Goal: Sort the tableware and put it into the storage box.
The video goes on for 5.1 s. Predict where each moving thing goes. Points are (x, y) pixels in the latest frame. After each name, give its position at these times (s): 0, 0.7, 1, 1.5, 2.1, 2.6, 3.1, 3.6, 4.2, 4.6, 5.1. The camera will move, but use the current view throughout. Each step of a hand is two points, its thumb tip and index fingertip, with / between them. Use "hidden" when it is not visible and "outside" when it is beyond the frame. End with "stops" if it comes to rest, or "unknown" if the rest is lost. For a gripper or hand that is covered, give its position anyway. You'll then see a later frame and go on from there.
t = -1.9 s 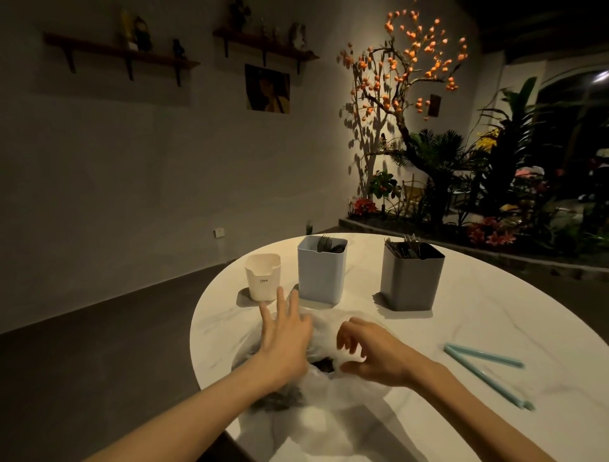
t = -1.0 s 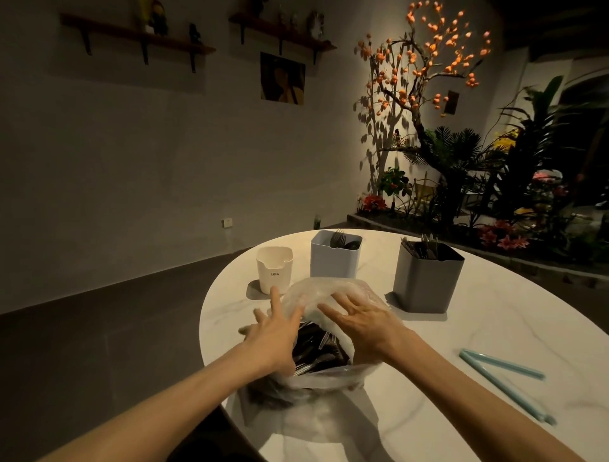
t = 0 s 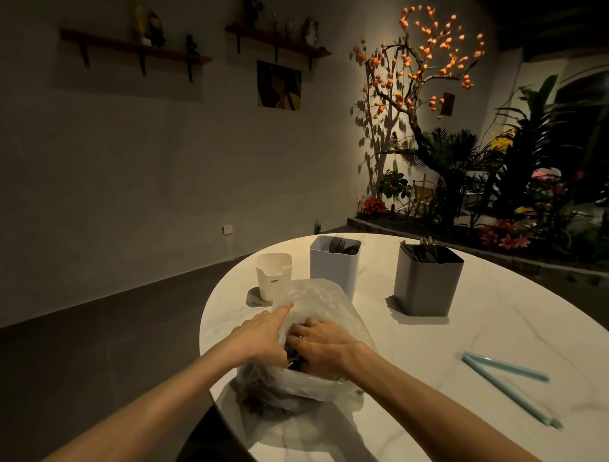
translucent plastic bag: (303, 352) (306, 338) (313, 341) (335, 366) (315, 374) stops
bunch of dark plastic cutlery: (295, 357) (338, 309) (368, 275) (414, 285) (388, 351) (381, 349) (380, 350) (383, 352) (385, 354) (387, 356) (392, 367)
small clear plastic utensils: hidden hidden hidden hidden hidden (390, 319) (406, 314) (404, 322) (433, 340) (412, 333) (419, 314)
left hand: (285, 361)/(293, 299) (276, 275)/(297, 262) (282, 270)/(306, 250) (399, 343)/(402, 364) (404, 328)/(407, 333) (389, 318)/(398, 317) (387, 322)/(389, 320) (395, 331)/(396, 329) (398, 335)/(400, 328) (402, 334)/(405, 330) (417, 351)/(429, 350)
right hand: (290, 363)/(278, 334) (327, 308)/(336, 314) (352, 269)/(348, 279) (397, 266)/(392, 278) (380, 334)/(372, 329) (392, 320)/(381, 325) (404, 314)/(395, 318) (407, 312)/(409, 304) (434, 307)/(430, 307) (401, 309)/(396, 321) (411, 301)/(408, 307)

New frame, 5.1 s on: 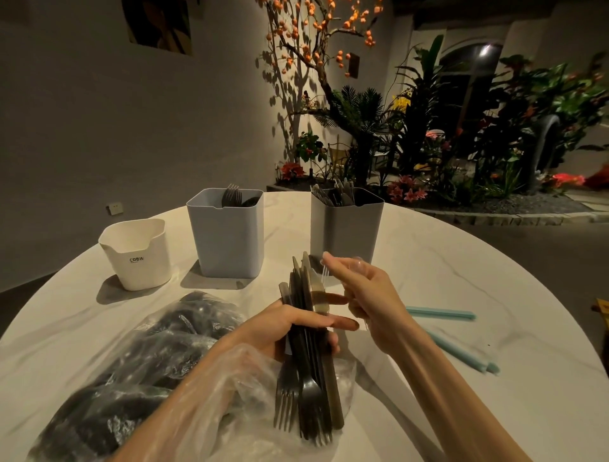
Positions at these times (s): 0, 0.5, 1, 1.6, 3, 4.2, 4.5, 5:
bunch of dark plastic cutlery: (307, 348) (295, 326) (290, 314) (273, 298) (301, 333) (104, 280) (67, 287) (79, 287)
small clear plastic utensils: (338, 271) (327, 279) (346, 269) hidden (360, 297) (169, 217) (143, 205) (122, 215)
left hand: (338, 320)/(353, 315) (311, 287)/(319, 285) (283, 259)/(289, 268) (256, 243)/(269, 255) (342, 318)/(344, 308) (120, 220)/(135, 221) (87, 232)/(99, 233) (93, 237)/(104, 240)
right hand: (326, 254)/(324, 264) (307, 281)/(311, 297) (338, 269)/(327, 259) (310, 293)/(316, 310) (372, 226)/(378, 274) (156, 140)/(164, 166) (146, 133)/(153, 167) (110, 165)/(118, 197)

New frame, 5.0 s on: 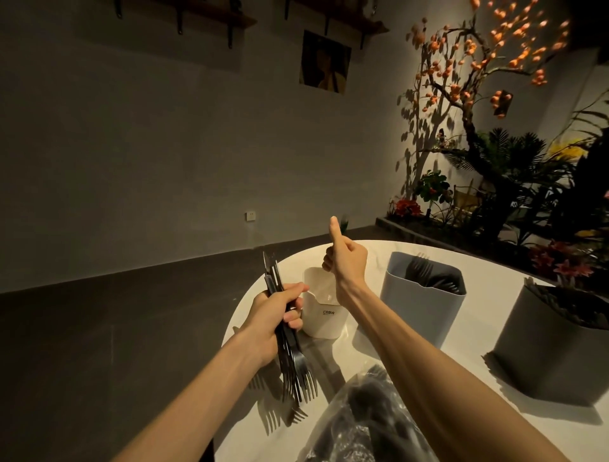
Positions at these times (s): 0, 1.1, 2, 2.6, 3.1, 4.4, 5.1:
bunch of dark plastic cutlery: (287, 331) (341, 338) (315, 341) (286, 329) (502, 368) (531, 433) (561, 453)
small clear plastic spoon: hidden hidden (365, 265) (344, 275) hidden hidden hidden
left hand: (305, 288)/(310, 290) (368, 281)/(376, 284) (339, 289)/(345, 290) (305, 279)/(312, 280) (514, 294)/(518, 318) (543, 403)/(543, 402) (565, 419)/(580, 415)
right hand: (330, 222)/(333, 255) (419, 311)/(416, 315) (369, 244)/(370, 243) (348, 259)/(348, 264) (506, 413)/(495, 410) (608, 423)/(585, 420) (591, 426)/(574, 438)

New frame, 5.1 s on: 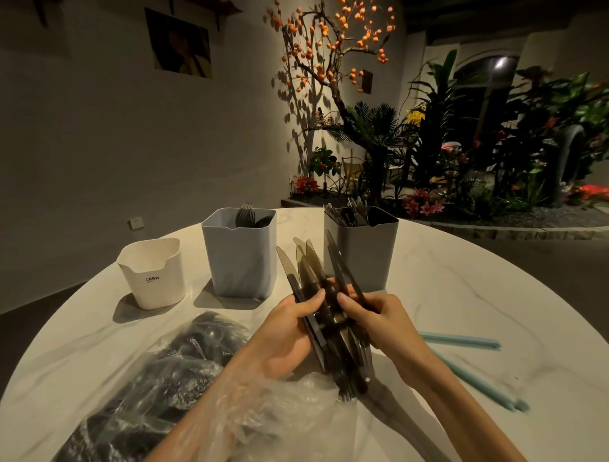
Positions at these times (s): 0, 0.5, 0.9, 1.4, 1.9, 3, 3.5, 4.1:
bunch of dark plastic knives: (347, 274) (369, 262) (361, 275) (348, 282) (360, 301) (359, 312) (387, 293) (395, 298)
dark plastic forks: hidden hidden hidden hidden hidden (340, 365) (316, 336) (306, 328)
left hand: (326, 294)/(341, 288) (327, 293)/(338, 292) (327, 295)/(344, 296) (326, 290)/(353, 290) (327, 289)/(353, 290) (345, 333)/(365, 314) (319, 311)/(331, 283) (313, 307)/(325, 287)
right hand: (340, 291)/(331, 304) (356, 281)/(352, 288) (332, 294)/(334, 300) (339, 296)/(328, 309) (354, 281)/(341, 291) (328, 304)/(335, 327) (374, 276)/(362, 295) (358, 278)/(367, 309)

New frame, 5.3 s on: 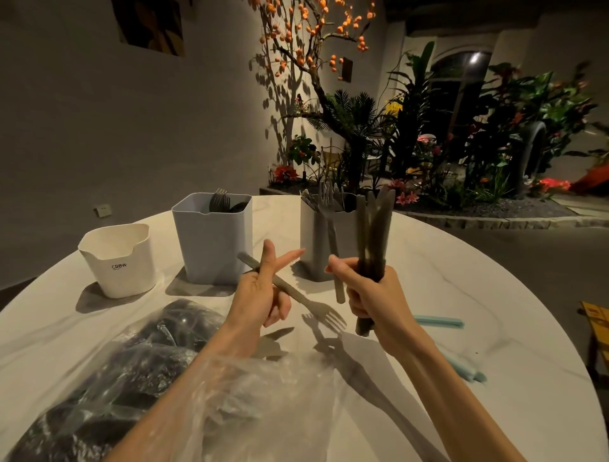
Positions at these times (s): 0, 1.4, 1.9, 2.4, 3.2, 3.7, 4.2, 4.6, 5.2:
bunch of dark plastic knives: (371, 262) (361, 270) (359, 285) (366, 273) (345, 183) (334, 197) stops
dark plastic forks: (293, 292) (290, 265) (291, 284) (275, 291) (256, 198) (247, 204) (215, 135) (217, 206) (215, 200)
left hand: (271, 243)/(306, 249) (299, 268)/(305, 258) (314, 287)/(322, 287) (301, 280)/(313, 284) (278, 186)/(294, 190) (273, 195)/(286, 201) (195, 177)/(186, 159) (155, 201)/(162, 191) (243, 272)/(243, 256)
right hand: (332, 258)/(327, 273) (323, 262)/(319, 270) (318, 268)/(326, 290) (345, 241)/(336, 276) (324, 157)/(332, 163) (321, 146)/(316, 157) (206, 87)/(217, 97) (196, 179)/(210, 175) (231, 221)/(230, 227)

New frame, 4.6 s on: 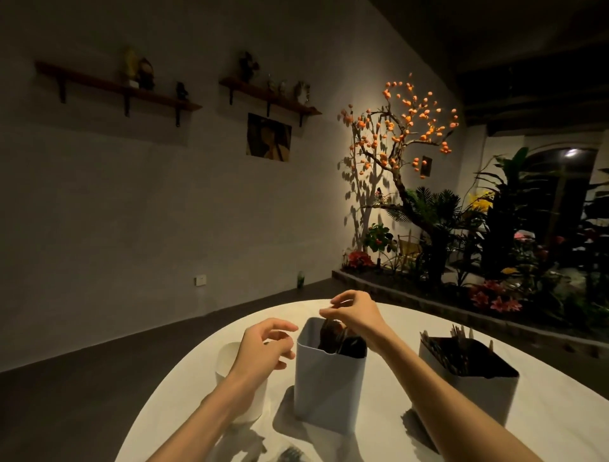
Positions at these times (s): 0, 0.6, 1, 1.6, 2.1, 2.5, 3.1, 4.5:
translucent plastic bag: (290, 455) (290, 455) outside outside outside outside outside outside
left hand: (289, 338)/(297, 330) outside outside outside outside outside outside outside
right hand: (319, 310)/(330, 304) (415, 443)/(404, 439) outside outside outside outside outside outside

